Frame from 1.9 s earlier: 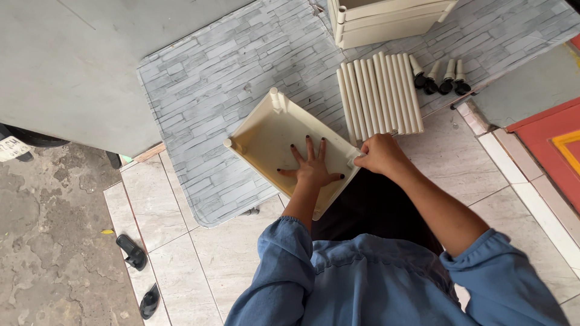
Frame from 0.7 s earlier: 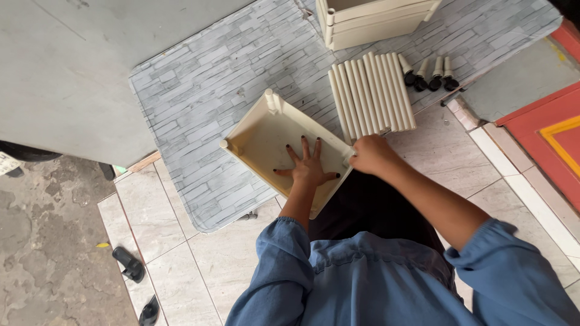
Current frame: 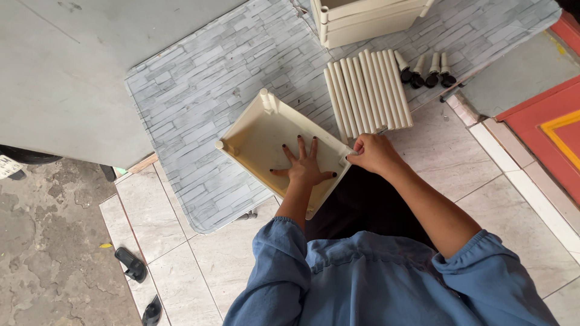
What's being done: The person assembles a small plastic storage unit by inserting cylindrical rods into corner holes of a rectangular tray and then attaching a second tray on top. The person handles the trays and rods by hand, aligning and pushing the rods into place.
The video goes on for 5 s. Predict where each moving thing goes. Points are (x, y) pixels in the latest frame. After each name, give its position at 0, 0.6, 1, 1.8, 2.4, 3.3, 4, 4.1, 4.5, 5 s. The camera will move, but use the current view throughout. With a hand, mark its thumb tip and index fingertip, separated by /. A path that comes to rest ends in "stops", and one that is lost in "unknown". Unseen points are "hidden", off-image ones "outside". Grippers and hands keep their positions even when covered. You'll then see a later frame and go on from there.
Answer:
cream plastic tray: (284, 152) (284, 151) (288, 156) (301, 149) (311, 146) (311, 144) (306, 143) stops
left hand: (337, 179)/(315, 138) (337, 179)/(316, 138) (313, 150)/(305, 145) (352, 145)/(335, 162) (364, 145)/(341, 161) (363, 148)/(339, 164) (357, 141)/(336, 160) stops
right hand: (349, 160)/(358, 154) (347, 157)/(356, 151) (355, 154)/(355, 153) (377, 174)/(367, 176) (377, 200)/(370, 190) (371, 204)/(364, 196) (362, 191)/(370, 192) (361, 192)/(369, 191) (361, 195)/(367, 193) (360, 181)/(368, 195)

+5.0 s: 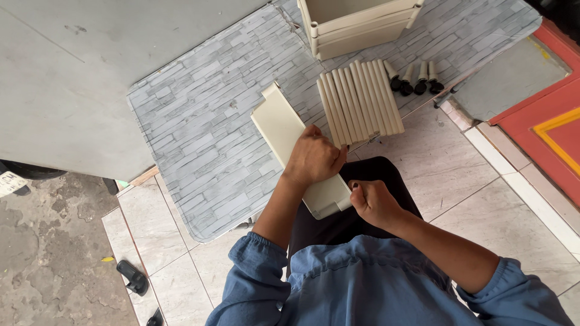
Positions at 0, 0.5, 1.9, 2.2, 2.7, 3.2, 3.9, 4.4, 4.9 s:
cream plastic tray: (298, 150) (303, 150) (303, 150) (303, 150) (308, 150) (312, 150) (391, 118) (481, 152) (504, 144)
left hand: (345, 147)/(328, 166) (351, 148)/(330, 166) (351, 150)/(331, 167) (352, 151)/(332, 167) (355, 155)/(331, 171) (360, 154)/(338, 164) (471, 132)/(428, 143) (441, 100)/(413, 64) (437, 98)/(420, 80)
right hand: (351, 186)/(359, 200) (358, 195)/(364, 196) (361, 204)/(358, 193) (363, 205)/(356, 193) (362, 209)/(355, 201) (366, 204)/(359, 195) (422, 211)/(430, 196) (482, 236)/(478, 230) (553, 227)/(570, 218)

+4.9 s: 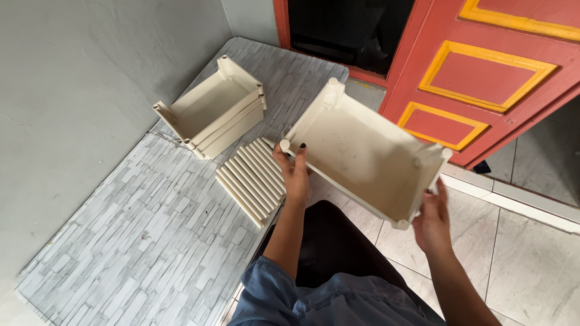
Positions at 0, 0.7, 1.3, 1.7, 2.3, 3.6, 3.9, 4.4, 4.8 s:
cream plastic tray: (364, 156) (398, 155) (326, 163) (295, 167) (299, 169) (289, 177) (276, 175) (240, 200) (189, 208)
left hand: (303, 148)/(287, 140) (320, 163)/(315, 150) (258, 184)/(252, 198) (236, 199)/(234, 212) (238, 198)/(238, 212) (209, 199)/(228, 202) (209, 202)/(216, 197) (196, 238)/(191, 234) (168, 259)/(163, 261)
right hand: (429, 195)/(436, 181) (451, 192)/(446, 173) (381, 189)/(389, 154) (352, 186)/(358, 149) (353, 185)/(361, 148) (348, 156)/(336, 159) (335, 161)/(325, 161) (293, 181)/(290, 166) (248, 190)/(248, 174)

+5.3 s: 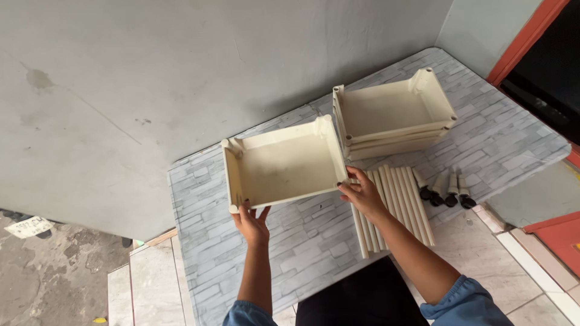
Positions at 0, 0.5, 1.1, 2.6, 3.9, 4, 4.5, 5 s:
cream plastic tray: (285, 166) (280, 149) (281, 144) (275, 143) stops
cream plastic tray: (392, 109) (392, 109) (392, 109) (394, 102) (442, 241) (445, 249) (447, 265) (443, 205)
left hand: (246, 203)/(237, 197) (248, 186)/(246, 182) (252, 178)/(232, 185) (345, 141)/(339, 134) (365, 226)/(351, 188) (369, 227)/(354, 189) (356, 224)/(360, 193) (374, 189)/(351, 153)
right hand: (341, 184)/(345, 169) (330, 153)/(333, 142) (331, 163)/(333, 149) (450, 118)/(456, 109) (538, 261)/(536, 234) (550, 273)/(548, 241) (563, 286)/(561, 252) (545, 214)/(554, 184)

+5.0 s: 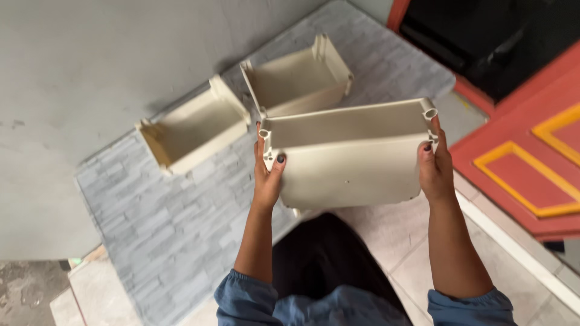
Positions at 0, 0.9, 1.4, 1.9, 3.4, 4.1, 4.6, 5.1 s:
cream plastic tray: (346, 158) (332, 75) (325, 77) (332, 58) (257, 86) (264, 77) (247, 47) (272, 50)
left hand: (282, 157)/(261, 127) (228, 78)/(243, 70) (227, 58)/(232, 55) (235, 54)/(232, 46) (175, 81)/(194, 87) (237, 62)/(249, 74) (258, 55)/(264, 58) (301, 57)/(301, 61)
right hand: (427, 147)/(436, 119) (403, 7)/outside (384, 9)/(377, 16) outside (296, 42)/(309, 12) (286, 66)/(232, 35) (297, 46)/(284, 29) (322, 64)/(315, 53)

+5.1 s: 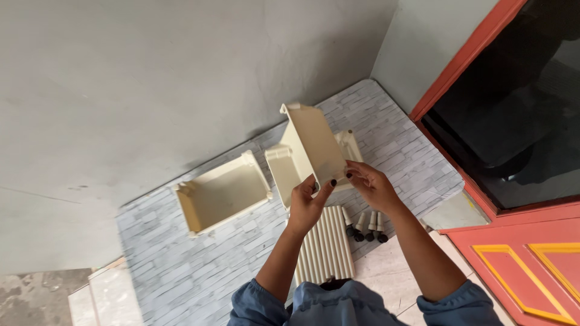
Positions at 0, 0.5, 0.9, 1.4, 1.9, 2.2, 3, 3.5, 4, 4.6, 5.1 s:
cream plastic tray: (306, 152) (323, 171) (315, 220) (286, 250) (283, 255) (279, 253) (277, 259) (280, 260) (288, 273) (297, 273) (296, 263)
black caster wheel with cream stem: (348, 223) (348, 223) (348, 223) (353, 219) (358, 227) (352, 258) (348, 282) (322, 282) (314, 287) (316, 294) (313, 276)
left hand: (332, 183)/(331, 180) (358, 216)/(356, 204) (347, 257)/(344, 250) (313, 278)/(311, 274) (297, 280)/(299, 272) (286, 284)/(290, 275) (280, 286)/(284, 275) (285, 286)/(292, 281) (290, 300)/(294, 293) (288, 282)/(293, 290) (283, 272)/(286, 288)
right hand: (349, 177)/(344, 162) (365, 204)/(362, 198) (365, 235)/(362, 231) (358, 237)/(354, 227) (359, 244)/(361, 236) (368, 284)/(368, 271) (352, 305)/(347, 290) (333, 299)/(332, 287) (326, 302)/(323, 287) (325, 312)/(326, 310) (331, 270)/(322, 277)

